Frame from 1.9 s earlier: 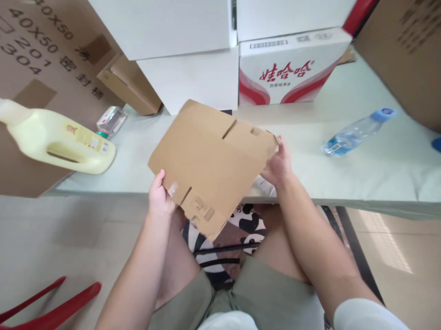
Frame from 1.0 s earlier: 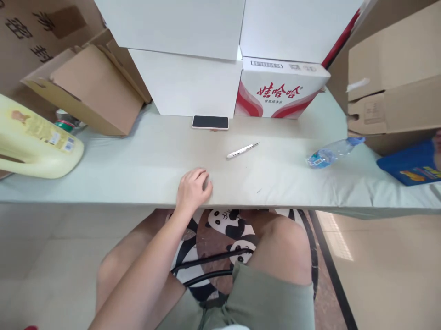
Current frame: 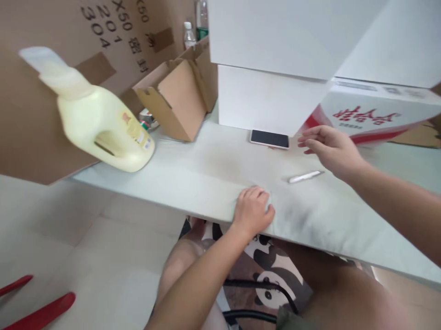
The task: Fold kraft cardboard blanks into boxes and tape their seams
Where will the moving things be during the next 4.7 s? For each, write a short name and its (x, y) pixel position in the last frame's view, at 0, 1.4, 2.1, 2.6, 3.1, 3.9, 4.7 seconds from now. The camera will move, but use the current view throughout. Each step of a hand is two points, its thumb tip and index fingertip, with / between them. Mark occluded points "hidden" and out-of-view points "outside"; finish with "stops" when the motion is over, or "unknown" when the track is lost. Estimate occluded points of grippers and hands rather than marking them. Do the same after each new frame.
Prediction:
kraft cardboard box: (172, 99) (258, 192) (256, 191) (255, 191) (231, 173) (256, 164) (251, 177)
left hand: (269, 207)/(269, 202) (220, 165)/(224, 150) (239, 163)/(229, 165) (237, 167)/(239, 163) (205, 157)/(205, 152) (234, 172)/(241, 190) (246, 173)/(255, 166)
right hand: (300, 144)/(300, 139) (305, 198)/(310, 190) (313, 194)/(308, 192) (313, 200)/(303, 197) (310, 188)/(298, 178) (305, 204)/(298, 176) (299, 190)/(281, 178)

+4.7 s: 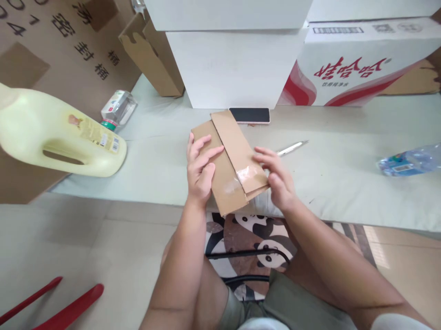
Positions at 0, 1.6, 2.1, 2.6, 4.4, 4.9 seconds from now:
kraft cardboard box: (231, 160) (231, 151) (228, 153) (211, 151) (247, 149) (234, 173)
white utility knife: (291, 148) (288, 199) (373, 232) (292, 151) hidden (291, 151)
left hand: (212, 161)/(224, 151) (223, 159)/(230, 142) (219, 159)/(225, 141) (194, 154)/(199, 144) (201, 158)/(203, 155) unknown
right hand: (269, 170)/(252, 159) (280, 201)/(276, 200) (342, 223)/(326, 217) (274, 180)/(277, 166) (303, 164)/(297, 168) (312, 169)/(305, 175)

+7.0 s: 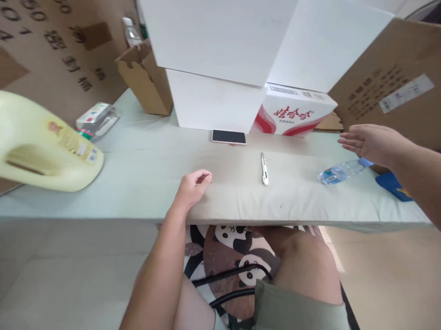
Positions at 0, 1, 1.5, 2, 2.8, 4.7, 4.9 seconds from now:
kraft cardboard box: (147, 81) (176, 126) (195, 154) (219, 172) (218, 180) (221, 165) (222, 167)
left hand: (211, 176)/(212, 180) (158, 176)/(165, 183) (109, 176)/(119, 171) (169, 166)/(175, 160) (185, 164)/(177, 171) (196, 161)/(208, 165) (197, 161)/(208, 165)

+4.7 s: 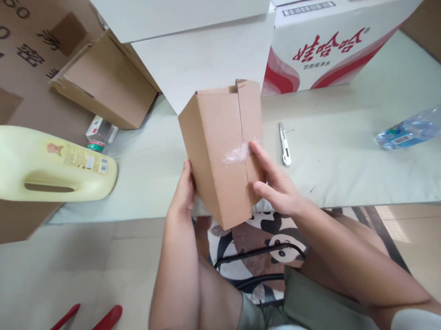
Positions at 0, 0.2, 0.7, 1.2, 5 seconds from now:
kraft cardboard box: (224, 151) (226, 153) (244, 165) (235, 168) (236, 174)
left hand: (187, 155)/(207, 154) (190, 154)/(208, 155) (222, 172)/(228, 179) (192, 161)/(194, 156) unknown
right hand: (252, 185)/(244, 142) (253, 182)/(245, 137) (260, 170)/(252, 138) (246, 172)/(238, 143) (247, 176)/(230, 152)

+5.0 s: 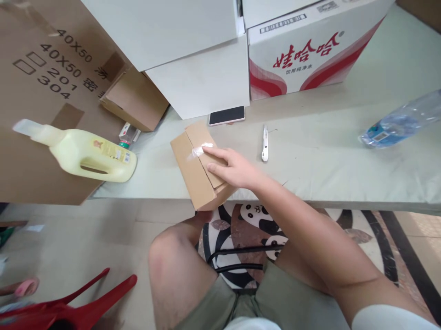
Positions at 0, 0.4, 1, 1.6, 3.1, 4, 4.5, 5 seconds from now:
kraft cardboard box: (201, 165) (199, 167) (198, 168) (194, 168) (195, 165) (193, 165) (192, 165) (200, 165)
white utility knife: (265, 145) (265, 145) (265, 145) (265, 145) (225, 159) (215, 170) (218, 169) (255, 140)
right hand: (206, 166)/(200, 148) (205, 166)/(200, 149) (204, 167)/(197, 150) (204, 165)/(198, 151) (200, 156)/(204, 159) (197, 162)/(196, 166) (200, 164)/(197, 166) (245, 133)/(239, 129)

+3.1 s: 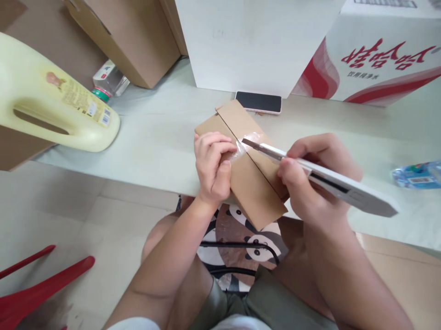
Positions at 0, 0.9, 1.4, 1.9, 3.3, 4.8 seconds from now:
kraft cardboard box: (245, 165) (239, 164) (240, 163) (248, 165) (245, 120) (237, 161)
white utility knife: (324, 179) (293, 186) (293, 185) (380, 163) hidden hidden
left hand: (229, 161)/(236, 153) (229, 161)/(236, 155) (229, 160)/(238, 157) (224, 159)/(233, 154) (197, 141)/(192, 121) unknown
right hand: (282, 161)/(278, 165) (266, 168)/(261, 173) (266, 169)/(259, 172) (405, 155)/(358, 138) (276, 162)/(279, 149) (327, 142)/(303, 150)

